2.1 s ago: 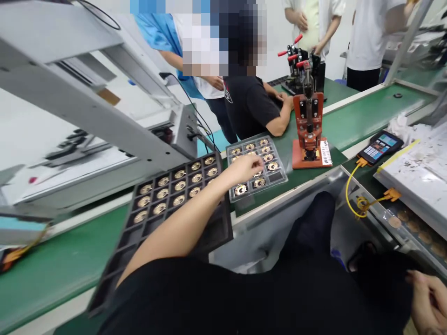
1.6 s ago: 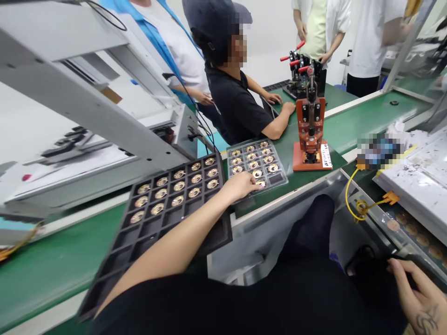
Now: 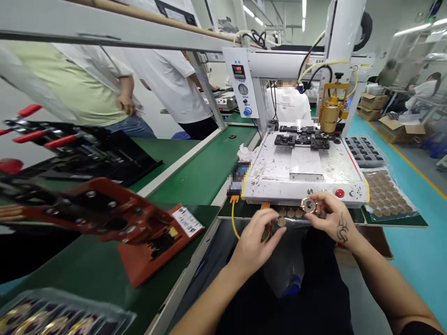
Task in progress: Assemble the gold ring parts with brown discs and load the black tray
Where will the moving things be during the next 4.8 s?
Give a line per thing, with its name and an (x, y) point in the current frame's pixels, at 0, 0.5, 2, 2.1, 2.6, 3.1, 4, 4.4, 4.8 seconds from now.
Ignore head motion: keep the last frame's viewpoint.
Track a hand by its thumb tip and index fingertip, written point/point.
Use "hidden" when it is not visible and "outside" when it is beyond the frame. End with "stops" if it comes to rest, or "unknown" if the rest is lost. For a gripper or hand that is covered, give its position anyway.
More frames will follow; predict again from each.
gold ring part: (309, 205) (349, 155) (347, 159) stops
left hand: (281, 229)/(282, 220) (261, 254)/(257, 261) (261, 247)/(263, 248) (261, 247)/(263, 247) (261, 246)/(263, 248) (264, 246)/(263, 249) (263, 247)/(263, 251) (282, 257)/(281, 257) (320, 267)/(324, 257)
right hand: (307, 212)/(308, 199) (344, 159)/(348, 156) (343, 163)/(348, 158) stops

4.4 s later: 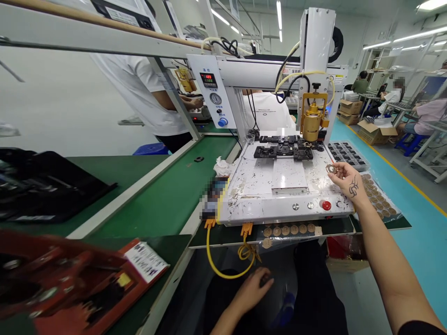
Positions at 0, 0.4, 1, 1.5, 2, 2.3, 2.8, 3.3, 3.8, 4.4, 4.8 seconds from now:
gold ring part: (330, 169) (332, 170) (334, 169) (336, 167) (342, 162) (330, 155) (313, 155) (313, 158) (299, 153) stops
gold ring part: hidden hidden hidden hidden (314, 155) (305, 152) (281, 141) (254, 186) (272, 259) (261, 259) (262, 259)
left hand: (272, 281)/(271, 281) (312, 297)/(316, 282) (298, 161)/(298, 162) (311, 148)/(308, 144) (315, 162)/(308, 157) (315, 158)/(311, 155) (286, 150)/(283, 143) (258, 197)/(255, 182) (274, 269)/(273, 255) (266, 269)/(265, 257) (267, 268)/(266, 256)
right hand: (328, 173)/(332, 166) (328, 173)/(331, 167) (328, 173)/(331, 166) (329, 171)/(332, 166) (335, 166)/(338, 161) (325, 158)/(328, 155) (311, 160)/(311, 158) (316, 158)/(317, 159) (313, 228)/(311, 227) (273, 247)/(269, 247) (278, 264)/(276, 266)

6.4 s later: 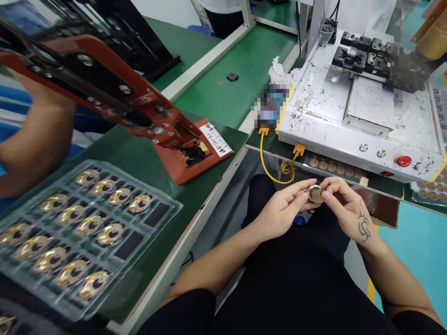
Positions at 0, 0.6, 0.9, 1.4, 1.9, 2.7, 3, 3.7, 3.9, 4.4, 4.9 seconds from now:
gold ring part: (315, 194) (316, 195) (313, 191) (315, 187) (313, 188) (293, 179) (250, 153) (190, 150) (192, 153) stops
gold ring part: (94, 284) (94, 284) (94, 284) (94, 284) (94, 284) (94, 284) (94, 284) (94, 284) (94, 284) (94, 284) (43, 295)
brown disc: (316, 195) (316, 196) (313, 190) (315, 186) (313, 187) (294, 179) (251, 152) hidden hidden hidden hidden
red-handled toggle press lever: hidden hidden hidden hidden hidden hidden hidden outside outside (54, 78) (54, 78)
left hand: (312, 194)/(320, 181) (314, 196)/(320, 182) (315, 200)/(320, 183) (315, 195)/(311, 178) (314, 195)/(314, 186) (285, 184)/(279, 168) unknown
right hand: (324, 192)/(325, 199) (321, 194)/(324, 200) (319, 194)/(325, 199) (319, 187)/(320, 189) (316, 190)/(315, 188) (298, 189)/(290, 169) (250, 164)/(245, 146) (197, 157)/(187, 148) (210, 155)/(203, 147) (267, 190)/(265, 183) (271, 208)/(269, 203)

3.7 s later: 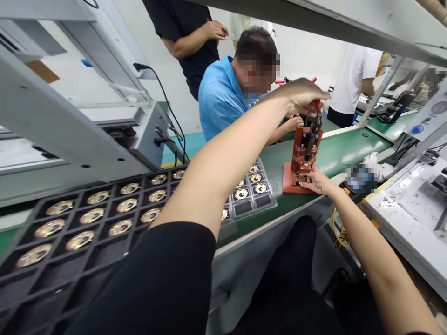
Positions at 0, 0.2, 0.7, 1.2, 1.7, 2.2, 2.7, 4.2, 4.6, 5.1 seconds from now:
gold ring part: outside outside outside outside outside outside outside outside (439, 263) (405, 301)
gold ring part: (224, 215) (224, 215) (224, 215) (222, 207) (377, 235) outside outside outside outside outside
red-handled toggle press lever: (318, 102) (318, 114) (318, 147) (318, 147) (318, 147) (318, 147) (318, 147) (318, 147) (318, 147) hidden
left hand: (345, 78)/(331, 93) (363, 88)/(346, 111) (278, 179)/(275, 181) (231, 215)/(227, 212) (377, 237)/(382, 243) outside outside outside (439, 278)/(443, 268) (395, 307)/(408, 306)
right hand: (301, 184)/(299, 177) (314, 189)/(311, 182) (343, 237)/(339, 231) (342, 255)/(337, 249) (373, 250)/(375, 221) (442, 272)/(444, 255) outside outside outside (444, 320)/(434, 311)

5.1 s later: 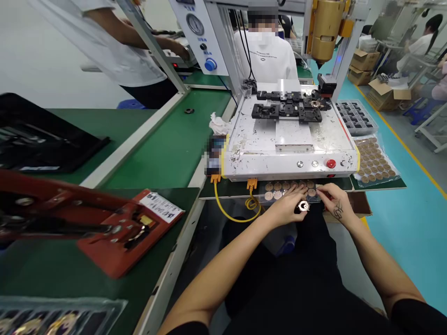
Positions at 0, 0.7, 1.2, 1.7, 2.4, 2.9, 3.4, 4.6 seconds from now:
gold ring part: (303, 206) (302, 203) (304, 197) (285, 206) (283, 213) (284, 215) (286, 214) (262, 219)
brown disc: (312, 193) (317, 211) (323, 196) (308, 203) (288, 213) (288, 215) (289, 212) (268, 216)
left hand: (303, 213)/(307, 205) (303, 210)/(307, 202) (309, 206)/(305, 193) (285, 205)/(291, 197) (284, 213)/(291, 200) (286, 216)/(293, 202) (289, 221)/(291, 203) (271, 217)/(271, 217)
right hand: (318, 193)/(314, 192) (319, 210)/(316, 211) (324, 194)/(322, 187) (310, 199)/(312, 202) (294, 210)/(300, 215) (293, 211)/(300, 218) (293, 214)/(297, 212) (273, 226)/(264, 208)

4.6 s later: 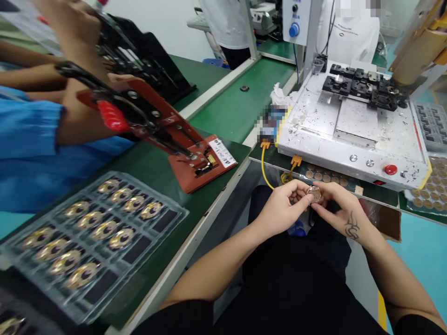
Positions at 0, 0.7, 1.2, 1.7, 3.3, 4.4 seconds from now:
gold ring part: (314, 195) (266, 161) (225, 157) (214, 153) (202, 164) (202, 164)
gold ring part: (203, 167) (203, 167) (203, 167) (201, 163) outside hidden
brown disc: (315, 195) (270, 160) (229, 156) hidden hidden hidden
red-handled toggle press lever: (113, 117) (113, 117) (113, 117) (113, 117) hidden (122, 113)
left hand: (317, 197)/(315, 197) (124, 75)/(102, 119) (143, 142)/(146, 149) (206, 168)/(207, 162) outside (161, 207)/(143, 221)
right hand: (315, 206)/(312, 186) (267, 173)/(265, 153) (226, 165)/(225, 154) (214, 159)/(218, 152) unknown

